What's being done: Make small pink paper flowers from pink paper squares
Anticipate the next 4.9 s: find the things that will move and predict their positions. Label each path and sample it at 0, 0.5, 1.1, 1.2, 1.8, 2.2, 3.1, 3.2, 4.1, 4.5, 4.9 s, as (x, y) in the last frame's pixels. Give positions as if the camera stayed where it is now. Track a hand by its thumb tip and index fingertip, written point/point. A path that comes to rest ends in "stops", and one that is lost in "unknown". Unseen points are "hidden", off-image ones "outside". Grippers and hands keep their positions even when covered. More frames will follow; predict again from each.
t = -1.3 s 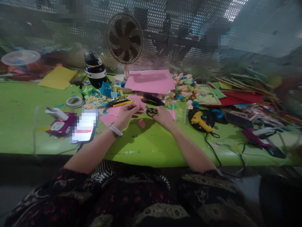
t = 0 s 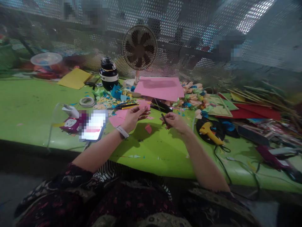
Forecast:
black-handled scissors: (164, 119) (156, 121) (156, 120) (156, 120) (156, 120) (162, 119) stops
small folded pink paper piece: (147, 107) (146, 108) (147, 109) (147, 109) (147, 109) (147, 109) (153, 120) (154, 123) (155, 121) stops
left hand: (148, 107)/(146, 110) (148, 107)/(146, 109) (150, 109)/(149, 111) (151, 109)/(148, 111) (149, 108)/(148, 110) (150, 108)/(146, 110) (153, 118)/(153, 114) (154, 119)/(154, 114) (156, 121)/(155, 113) (157, 123)/(156, 111) (155, 123)/(156, 112)
right hand: (158, 119)/(164, 119) (151, 125)/(157, 123) (152, 125)/(157, 123) (153, 124)/(157, 123) (152, 124)/(158, 124) (162, 122)/(167, 124) (158, 125)/(152, 123) (157, 126)/(152, 122) (156, 123)/(154, 123) (156, 120)/(158, 121) (157, 119)/(159, 121)

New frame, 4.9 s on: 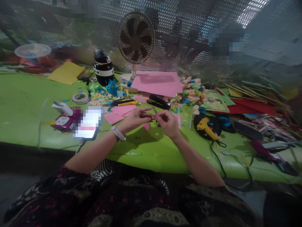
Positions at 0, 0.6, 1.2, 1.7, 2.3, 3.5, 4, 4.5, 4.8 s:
small folded pink paper piece: (153, 117) (154, 118) (153, 119) (153, 120) (153, 119) (149, 112) (145, 104) (146, 106) (147, 106)
left hand: (153, 120)/(154, 109) (153, 118)/(154, 110) (153, 122)/(154, 113) (156, 122)/(154, 124) (155, 121)/(152, 122) (151, 111)/(149, 112) (147, 105)/(145, 106) (148, 106)/(146, 108) (150, 107)/(147, 110)
right hand: (154, 116)/(156, 117) (153, 116)/(155, 118) (151, 117)/(156, 120) (152, 116)/(157, 119) (152, 116)/(156, 121) (162, 124)/(167, 124) (152, 119)/(158, 118) (149, 123)/(155, 120) (149, 124)/(155, 122)

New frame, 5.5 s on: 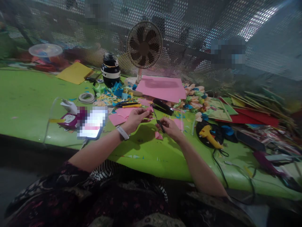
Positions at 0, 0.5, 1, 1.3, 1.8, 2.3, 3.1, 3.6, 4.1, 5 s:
small folded pink paper piece: (159, 136) (159, 136) (159, 136) (159, 136) (159, 136) (159, 136) (159, 136) (159, 136) (156, 136) (154, 130)
right hand: (153, 126)/(159, 126) (154, 125)/(159, 125) (153, 125)/(158, 126) (154, 124)/(159, 126) (154, 124)/(160, 127) (155, 124)/(160, 127) (159, 124)/(163, 126) (158, 132)/(156, 130) (157, 136)/(154, 137) (157, 131)/(157, 130)

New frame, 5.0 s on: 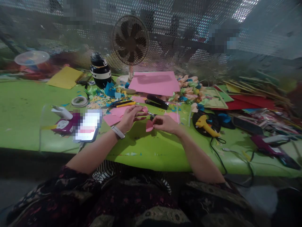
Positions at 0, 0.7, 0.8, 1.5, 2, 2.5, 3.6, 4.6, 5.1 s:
small folded pink paper piece: (145, 110) (149, 115) (148, 116) (147, 113) (149, 112) (149, 114) (149, 118) (148, 118) (149, 115)
small folded pink paper piece: (150, 126) (153, 117) (151, 121) (152, 115) (153, 113) (152, 114) (152, 121) stops
left hand: (144, 107)/(143, 109) (150, 115)/(148, 114) (151, 116)/(149, 116) (149, 113)/(147, 109) (148, 111)/(145, 111) (150, 113)/(147, 111) (148, 115)/(146, 115) (148, 112)/(146, 116) (150, 116)/(147, 112)
right hand: (153, 127)/(153, 126) (154, 119)/(155, 119) (154, 120)/(155, 119) (149, 117)/(151, 119) (151, 114)/(156, 110) (151, 116)/(155, 119) (149, 119)/(154, 121) (149, 120)/(154, 122) (150, 117)/(156, 115)

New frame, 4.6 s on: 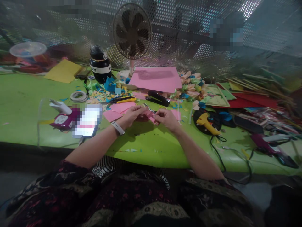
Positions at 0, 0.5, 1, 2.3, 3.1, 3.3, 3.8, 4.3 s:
black stapler: (158, 98) (158, 98) (158, 98) (158, 98) (158, 98) (158, 98) (155, 97) (155, 123)
small folded pink paper piece: (149, 114) (149, 112) (150, 115) (148, 117) (147, 115) (146, 114) (142, 109) (132, 106)
small folded pink paper piece: (152, 118) (153, 116) (152, 117) (151, 118) (149, 116) (147, 115) (144, 109) hidden
left hand: (149, 108)/(146, 112) (151, 113)/(148, 108) (150, 116)/(150, 114) (149, 119)/(146, 118) (146, 117)/(144, 117) (144, 115)/(142, 115) (140, 111)/(138, 110) (136, 102)/(133, 103)
right hand: (150, 116)/(155, 119) (151, 114)/(157, 112) (150, 119)/(155, 120) (149, 121)/(154, 120) (150, 117)/(153, 118) (156, 108)/(159, 110) (157, 100)/(157, 97) (159, 125)/(157, 121)

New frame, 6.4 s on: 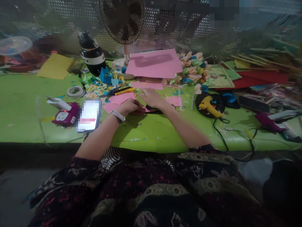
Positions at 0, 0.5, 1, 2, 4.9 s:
left hand: (147, 112)/(143, 107) (146, 111)/(142, 107) (147, 111)/(142, 107) (147, 111)/(142, 107) (153, 93)/(155, 100)

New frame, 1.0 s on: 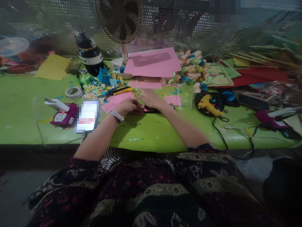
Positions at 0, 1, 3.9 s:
left hand: (146, 111)/(140, 107) (146, 111)/(141, 107) (151, 92)/(154, 99)

